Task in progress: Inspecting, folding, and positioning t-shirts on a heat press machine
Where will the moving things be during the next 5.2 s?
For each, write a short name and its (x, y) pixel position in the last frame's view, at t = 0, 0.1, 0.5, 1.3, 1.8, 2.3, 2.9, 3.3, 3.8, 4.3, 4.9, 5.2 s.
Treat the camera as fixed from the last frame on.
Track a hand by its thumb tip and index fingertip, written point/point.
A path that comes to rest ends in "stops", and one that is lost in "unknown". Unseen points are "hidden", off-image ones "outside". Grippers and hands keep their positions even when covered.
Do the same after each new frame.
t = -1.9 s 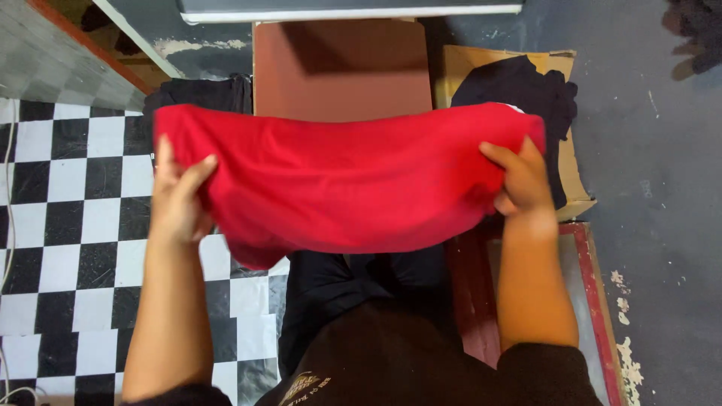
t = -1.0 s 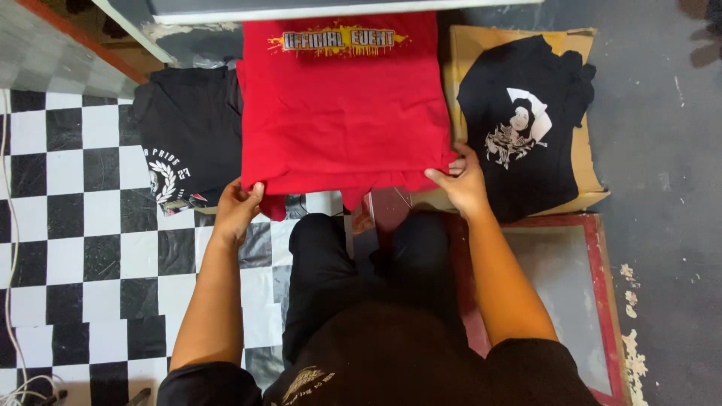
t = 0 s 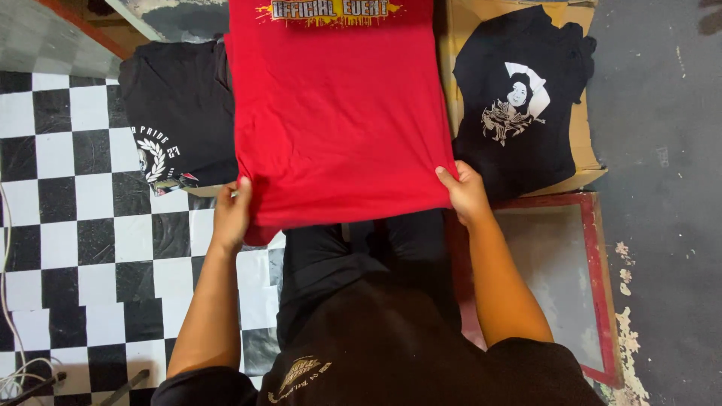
red printed t-shirt: (342, 111) (342, 113) (338, 107) (338, 102) (327, 79) (328, 72) (333, 65) (334, 73) (333, 68) (335, 66) (336, 50) (346, 9)
left hand: (249, 178)/(247, 184) (253, 192)/(248, 193) (248, 209)/(247, 205) (241, 205)/(241, 215) (274, 172)/(240, 148) (271, 167)/(243, 149) (277, 155)/(245, 131) (262, 139)/(249, 136) (261, 156)/(246, 146) (273, 164)/(250, 137) (290, 155)/(260, 115) (324, 147)/(308, 118)
right hand: (440, 166)/(441, 168) (444, 168)/(447, 167) (451, 166)/(451, 171) (451, 178)/(451, 183) (416, 158)/(438, 130) (417, 158)/(436, 132) (414, 141)/(434, 116) (423, 126)/(432, 127) (427, 141)/(438, 131) (412, 157)/(427, 125) (396, 144)/(417, 103) (387, 141)/(399, 115)

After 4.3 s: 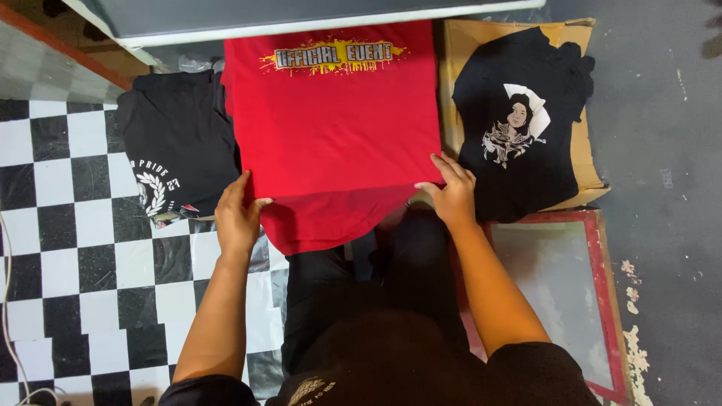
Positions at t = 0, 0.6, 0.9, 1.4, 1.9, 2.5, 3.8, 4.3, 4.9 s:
red printed t-shirt: (335, 130) (335, 120) (342, 126) (231, 48) stops
black heat press lid with handle: (327, 14) (327, 14) (327, 14) (327, 14) (327, 14) (347, 38) (351, 101) (352, 109) (352, 113)
left hand: (273, 198)/(249, 171) (290, 188)/(259, 149) (325, 180)/(308, 150) (317, 207)/(315, 187) outside unknown
right hand: (414, 186)/(430, 154) (398, 175)/(420, 134) (389, 172)/(400, 145) (403, 182)/(402, 168) outside unknown

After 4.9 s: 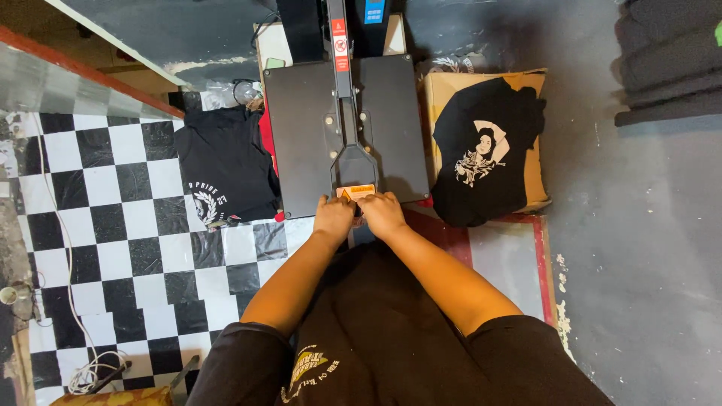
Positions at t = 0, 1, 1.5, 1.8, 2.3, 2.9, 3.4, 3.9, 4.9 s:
red printed t-shirt: (266, 131) (266, 131) (266, 131) (266, 131) (266, 131) (266, 131) (266, 131) (340, 162) (336, 157)
black heat press lid with handle: (346, 135) (347, 134) (347, 131) (345, 113) (337, 110) (341, 94) stops
left hand: (345, 208)/(350, 207) (343, 211)/(350, 202) (351, 229)/(349, 209) (350, 201)/(341, 173) (289, 2)/outside (280, 158)/(267, 135) (342, 187)/(335, 175) (292, 213)/(276, 200) (277, 218)/(269, 220)
right hand: (358, 212)/(363, 208) (360, 216)/(359, 204) (371, 226)/(367, 209) (371, 191)/(368, 170) outside (379, 137)/(383, 121) (353, 179)/(351, 159) (402, 199)/(419, 181) (410, 203)/(418, 199)

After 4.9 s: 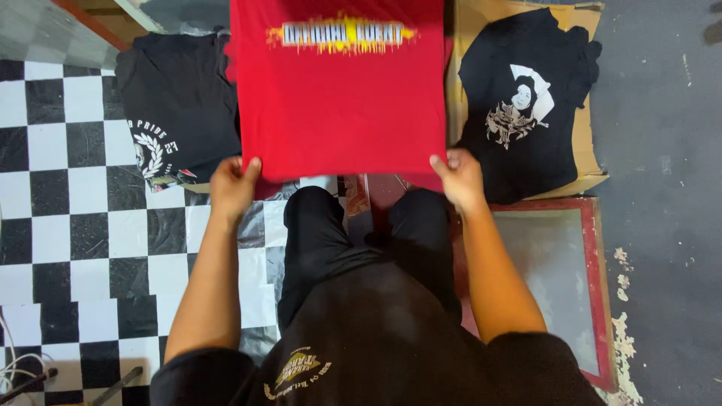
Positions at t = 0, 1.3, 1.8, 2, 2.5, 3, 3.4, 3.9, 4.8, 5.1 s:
red printed t-shirt: (342, 90) (356, 113) (359, 111) (354, 107) (349, 112) (348, 107) (344, 71) (342, 62) (347, 54) (349, 36)
left hand: (259, 162)/(250, 167) (332, 117)/(306, 87) (318, 162)/(305, 130) (293, 196)/(277, 167) (286, 213)/(256, 183) (280, 210)/(256, 182) (275, 155)/(250, 126) (278, 153)/(251, 123) (338, 129)/(327, 104) (339, 124)/(327, 99)
right hand: (433, 158)/(443, 157) (392, 117)/(417, 86) (411, 155)/(428, 125) (425, 187)/(450, 157) (425, 208)/(442, 175) (429, 201)/(443, 175) (423, 152)/(439, 122) (425, 145)/(441, 117) (375, 134)/(387, 106) (375, 128)/(389, 102)

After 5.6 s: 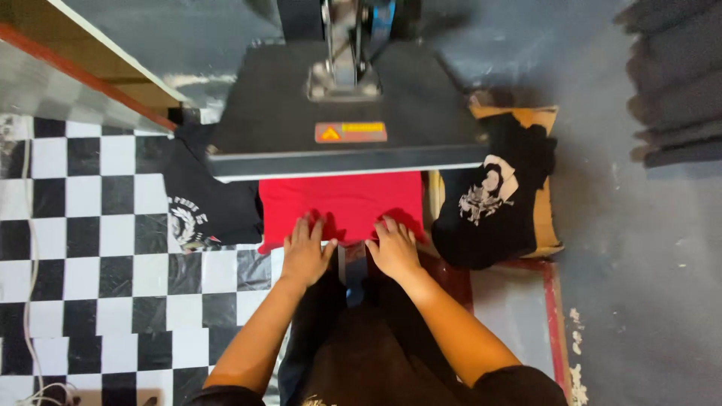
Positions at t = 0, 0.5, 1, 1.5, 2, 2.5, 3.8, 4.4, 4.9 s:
black heat press lid with handle: (346, 99) (346, 99) (353, 110) (356, 151) (352, 148) (354, 167) (357, 189) stops
left hand: (335, 240)/(320, 221) (340, 244)/(335, 215) (307, 15)/outside outside outside (355, 273)/(355, 228) (344, 272)/(350, 273) stops
right hand: (368, 245)/(376, 226) (376, 228)/(371, 207) outside outside outside (367, 273)/(354, 229) (359, 275)/(365, 271) stops

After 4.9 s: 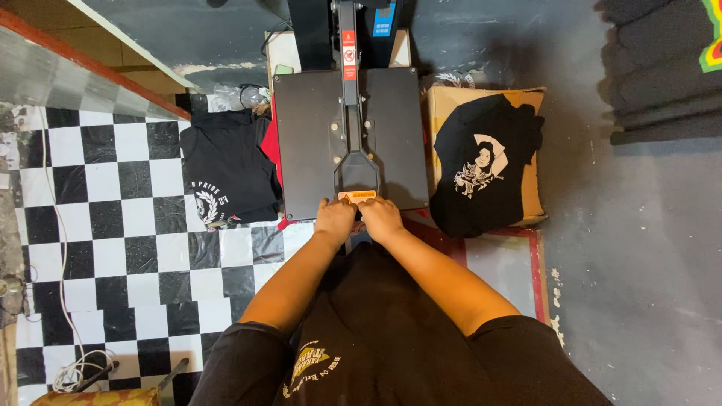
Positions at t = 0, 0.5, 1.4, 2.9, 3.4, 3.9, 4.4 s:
left hand: (344, 211)/(350, 213) (344, 212)/(349, 214) (345, 213)/(351, 215) (346, 212)/(352, 213) (347, 212)/(355, 206) (349, 217)/(353, 207) (356, 228)/(359, 203)
right hand: (359, 216)/(363, 211) (361, 216)/(364, 212) (361, 217)/(364, 212) (363, 216)/(364, 211) (365, 221)/(365, 207) (365, 222)/(364, 208) (377, 228)/(375, 208)

